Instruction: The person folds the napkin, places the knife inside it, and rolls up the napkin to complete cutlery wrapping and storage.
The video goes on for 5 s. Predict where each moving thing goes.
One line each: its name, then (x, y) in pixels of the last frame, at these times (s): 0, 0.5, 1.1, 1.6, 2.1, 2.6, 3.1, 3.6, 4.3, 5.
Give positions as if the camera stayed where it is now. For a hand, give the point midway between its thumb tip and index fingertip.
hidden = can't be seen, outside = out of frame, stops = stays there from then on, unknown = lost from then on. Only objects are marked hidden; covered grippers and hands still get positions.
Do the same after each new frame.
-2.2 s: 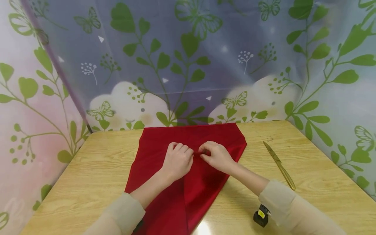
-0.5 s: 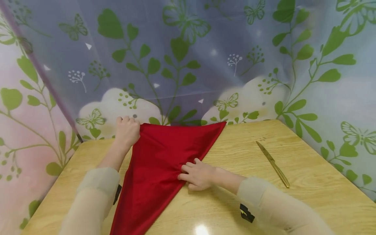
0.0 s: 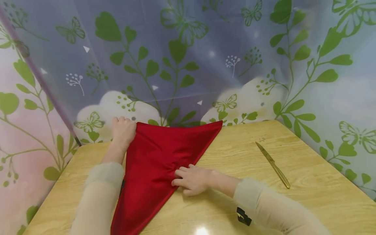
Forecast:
red cloth napkin: (159, 164) (159, 162) (159, 167) (159, 168) (159, 166) (160, 165) (160, 164) (165, 167) (167, 167) (172, 164)
left hand: (135, 129) (136, 124) (141, 133) (147, 163) (163, 203) (157, 199) (149, 202) (137, 204) (124, 205) (115, 203)
right hand: (179, 184) (175, 189) (175, 193) (178, 183) (187, 167) (195, 155) (198, 154) (204, 166) (227, 153) (238, 153)

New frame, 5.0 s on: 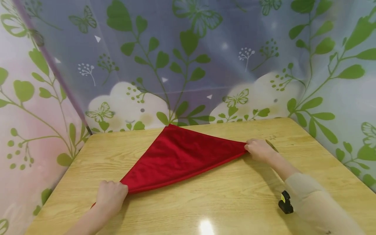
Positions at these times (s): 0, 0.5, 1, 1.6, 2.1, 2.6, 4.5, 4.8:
red cloth napkin: (179, 157) (186, 157) (191, 161) (190, 162) (192, 164) (193, 166) stops
left hand: (123, 191) (125, 183) (132, 188) (123, 188) (119, 190) (122, 195) (107, 189) (103, 192)
right hand: (247, 150) (254, 153) (262, 162) (266, 164) (271, 170) (273, 169) (288, 172) (283, 170)

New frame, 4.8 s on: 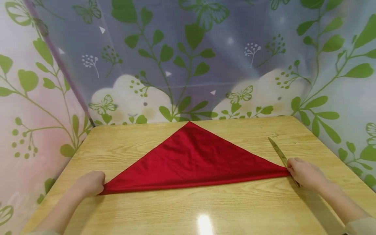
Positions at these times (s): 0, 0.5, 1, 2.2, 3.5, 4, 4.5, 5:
gold table knife: (284, 161) (284, 161) (284, 161) hidden (228, 153) (204, 166) (199, 178) (199, 179)
left hand: (105, 183) (135, 180) (145, 183) (145, 183) (148, 181) stops

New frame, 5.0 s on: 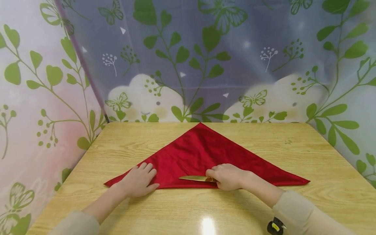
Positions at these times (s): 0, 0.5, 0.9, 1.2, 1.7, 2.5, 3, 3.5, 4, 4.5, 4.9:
left hand: (158, 178) (158, 178) (155, 181) (146, 179) (136, 181) (128, 172) (154, 162) (175, 164) (189, 170) (200, 173) (201, 176)
right hand: (213, 177) (212, 178) (213, 178) (217, 178) (219, 178) (218, 178) (218, 178) (218, 177) (211, 169) (203, 174) (203, 175)

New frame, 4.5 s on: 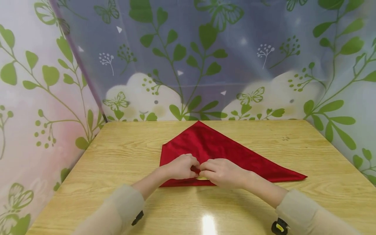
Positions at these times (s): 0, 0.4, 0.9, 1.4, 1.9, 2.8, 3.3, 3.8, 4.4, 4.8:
red cloth napkin: (204, 155) (205, 155) (206, 156) (206, 156) (209, 158) (212, 159) stops
left hand: (199, 171) (200, 173) (195, 170) (180, 178) (177, 178) (181, 180) (180, 181) (182, 181) stops
right hand: (202, 172) (201, 173) (206, 173) (213, 170) (226, 171) (242, 174) (238, 177) (237, 177) (253, 166) (274, 169)

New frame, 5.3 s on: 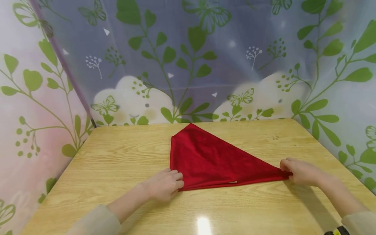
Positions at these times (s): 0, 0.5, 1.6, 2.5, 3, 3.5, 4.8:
red cloth napkin: (207, 162) (207, 162) (206, 160) (201, 159) (199, 156) (198, 157) (197, 159)
left hand: (178, 185) (179, 185) (179, 185) (185, 172) (196, 170) (191, 171) (175, 179)
right hand: (282, 172) (284, 173) (243, 155) (211, 166) (202, 171) (204, 170) (214, 183)

